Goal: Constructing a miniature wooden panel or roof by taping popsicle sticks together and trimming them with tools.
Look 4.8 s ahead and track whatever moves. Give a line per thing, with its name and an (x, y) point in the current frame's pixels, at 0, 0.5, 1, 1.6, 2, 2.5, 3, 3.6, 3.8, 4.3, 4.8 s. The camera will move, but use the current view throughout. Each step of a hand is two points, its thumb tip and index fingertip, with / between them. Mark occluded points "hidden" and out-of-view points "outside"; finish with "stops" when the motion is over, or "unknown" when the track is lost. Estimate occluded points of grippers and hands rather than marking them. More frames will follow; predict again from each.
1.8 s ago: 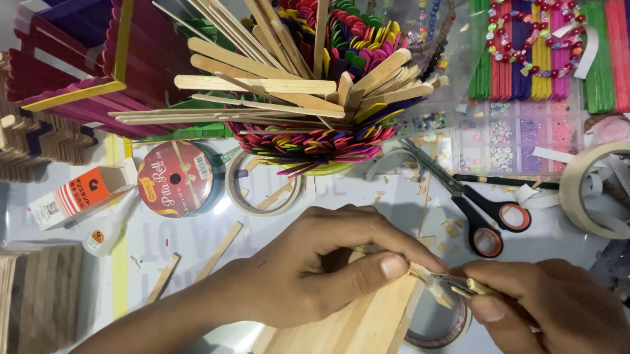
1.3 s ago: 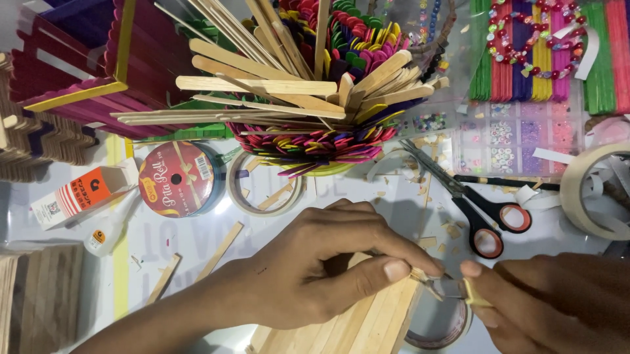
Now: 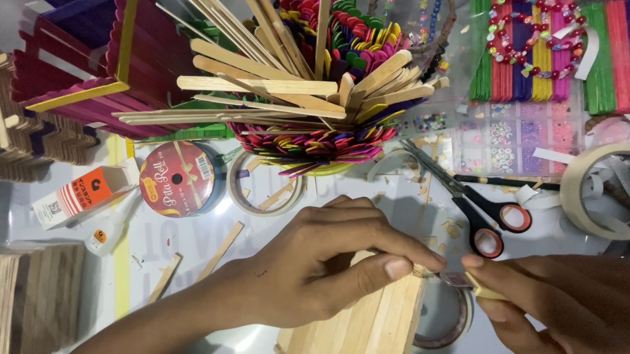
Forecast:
miniature popsicle stick house: (359, 313) (361, 314) (358, 315) (364, 323) (374, 322) (367, 305) (359, 299) (350, 285) (352, 284) (352, 271) (360, 247)
yellow utility knife: (479, 286) (475, 289) (509, 324) (532, 315) (509, 275) (540, 284) (496, 323) (547, 270) (507, 249) (500, 308) (511, 311)
left hand: (406, 265)/(437, 260) (409, 271)/(439, 266) (403, 270)/(435, 265) (419, 290)/(410, 290) (423, 318)/(417, 298) outside/(409, 332) (408, 308)/(394, 321) (435, 346)/(405, 319) (435, 352)/(420, 311) outside/(428, 319) (442, 319)/(422, 305)
right hand: (496, 289)/(468, 262) (489, 293)/(467, 264) (501, 345)/(491, 290) (448, 293)/(448, 290) (452, 301)/(445, 311) (466, 309)/(455, 310) (431, 336)/(425, 339) (467, 259)/(461, 247) (455, 243)/(457, 234) (429, 315)/(427, 302) (431, 314)/(430, 296)

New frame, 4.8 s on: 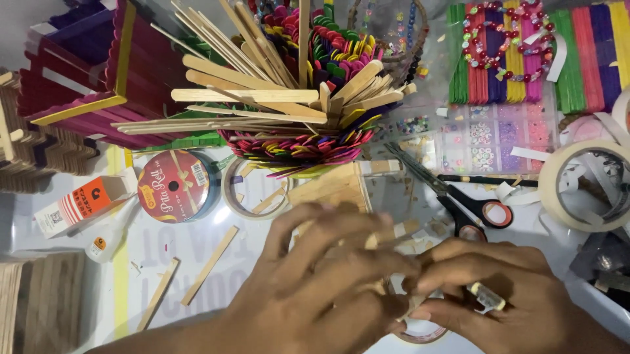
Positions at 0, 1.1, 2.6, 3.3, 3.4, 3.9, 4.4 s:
miniature popsicle stick house: (345, 241) (343, 242) (349, 236) (360, 257) (359, 261) (341, 284) (331, 310)
yellow utility knife: (486, 297) (470, 315) (467, 318) (460, 319) (456, 311) (466, 328) (480, 307)
left hand: (417, 303)/(399, 289) (375, 320)/(391, 307) (386, 315)/(376, 307) (369, 244)/(393, 183) (373, 245)/(394, 180) (356, 246)/(376, 218) (356, 315)/(373, 278)
right hand: (414, 303)/(412, 287) (400, 331)/(400, 314) (395, 325)/(398, 314) (394, 339)/(390, 323) (394, 338)/(391, 319) (440, 337)/(408, 330) (429, 314)/(433, 262)

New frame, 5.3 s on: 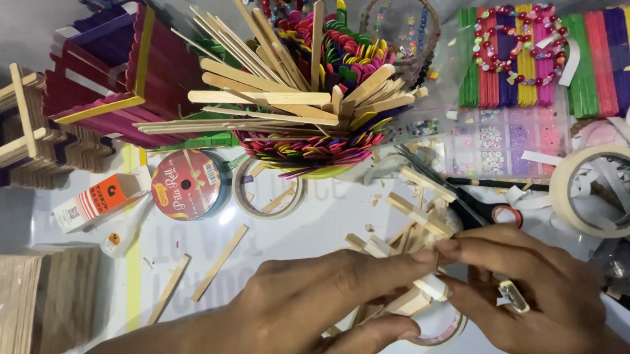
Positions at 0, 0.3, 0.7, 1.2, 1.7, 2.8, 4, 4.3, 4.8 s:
miniature popsicle stick house: (399, 261) (400, 270) (385, 288) (365, 282) (358, 286) stops
yellow utility knife: (512, 295) (500, 279) (477, 284) (486, 280) (455, 296) (446, 289) (448, 294) stops
left hand: (414, 330)/(426, 261) (418, 337)/(386, 324) (408, 315)/(412, 265) (376, 276)/(398, 264) (373, 260)/(394, 252) (385, 270)/(400, 252) stops
right hand: (444, 282)/(450, 246) (438, 280)/(445, 251) (426, 293)/(424, 266) (498, 295)/(460, 237) (472, 301)/(454, 269) (473, 299)/(441, 267) (469, 302)/(445, 272) stops

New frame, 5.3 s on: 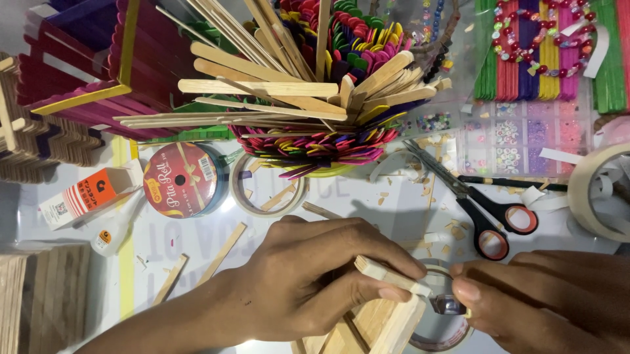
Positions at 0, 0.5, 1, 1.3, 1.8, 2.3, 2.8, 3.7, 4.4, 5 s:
miniature popsicle stick house: (369, 307) (370, 307) (370, 307) (371, 307) (370, 308) (368, 308) (368, 308) (368, 307) (367, 306) (386, 301)
yellow utility knife: (463, 309) (461, 309) (468, 307) (469, 304) (476, 306) (468, 301) (466, 299) (474, 291) (455, 294) (499, 303)
left hand: (401, 290)/(417, 266) (403, 291)/(418, 266) (404, 292)/(419, 267) (404, 292)/(419, 267) (403, 290)/(418, 264) (405, 287)/(416, 260) (404, 289)/(417, 259) (406, 287)/(416, 264) (404, 283)/(417, 260) (403, 299)/(441, 288)
right hand: (482, 315)/(459, 284) (482, 315)/(456, 284) (483, 322)/(461, 280) (490, 322)/(466, 279) (495, 322)/(469, 278) (487, 331)/(459, 269) (487, 314)/(459, 268) (500, 293)/(451, 257) (484, 309)/(454, 270) (451, 310)/(446, 291)

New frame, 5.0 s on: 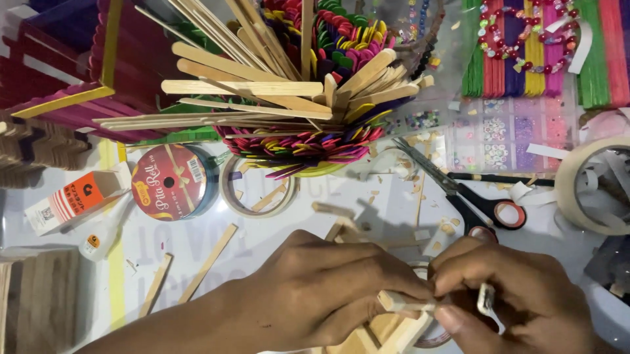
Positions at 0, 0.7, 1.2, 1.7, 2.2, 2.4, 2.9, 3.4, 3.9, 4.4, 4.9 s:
miniature popsicle stick house: (372, 300) (377, 300) (376, 300) (375, 300) (373, 299) (376, 305) (361, 308) (356, 305) stops
yellow utility knife: (486, 298) (508, 298) (510, 300) (508, 301) (512, 307) (507, 286) (483, 300) (453, 305) (453, 303) (470, 306) (460, 306)
left hand: (388, 297)/(426, 285) (392, 293)/(428, 286) (392, 295)/(423, 288) (389, 297)/(426, 292) (391, 297)/(425, 292) (387, 292)/(424, 289) (397, 292)/(412, 268) (395, 285)/(410, 259) stops
right hand: (440, 307)/(436, 288) (435, 306)/(437, 301) (435, 298)/(435, 298) (434, 308)/(435, 304) (433, 311)/(436, 301) (464, 311)/(441, 275) (487, 282)/(486, 288) (479, 313)/(447, 277) (471, 304)/(446, 277) (485, 340)/(454, 273) (465, 328)/(445, 273)

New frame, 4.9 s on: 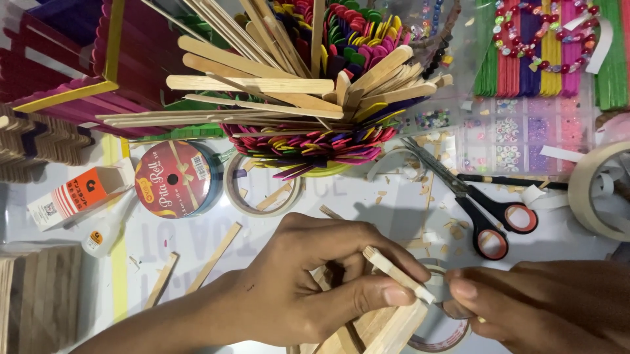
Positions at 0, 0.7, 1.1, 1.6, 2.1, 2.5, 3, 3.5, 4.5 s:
yellow utility knife: (471, 314) (471, 310) (469, 310) (468, 309) (467, 308) (476, 304) (499, 298) (500, 332) (472, 331)
left hand: (408, 293)/(420, 265) (407, 292)/(419, 266) (408, 292)/(420, 268) (406, 292)/(421, 266) (406, 292)/(420, 266) (408, 291)/(420, 269) (408, 286)/(419, 267) (421, 289)/(404, 282) (417, 282)/(425, 264)
right hand: (475, 335)/(457, 280) (487, 324)/(471, 278) (481, 317)/(455, 278) (473, 310)/(453, 276) (472, 310)/(453, 278) (485, 322)/(468, 263) (506, 314)/(468, 268) (470, 338)/(438, 282) (472, 309)/(442, 288)

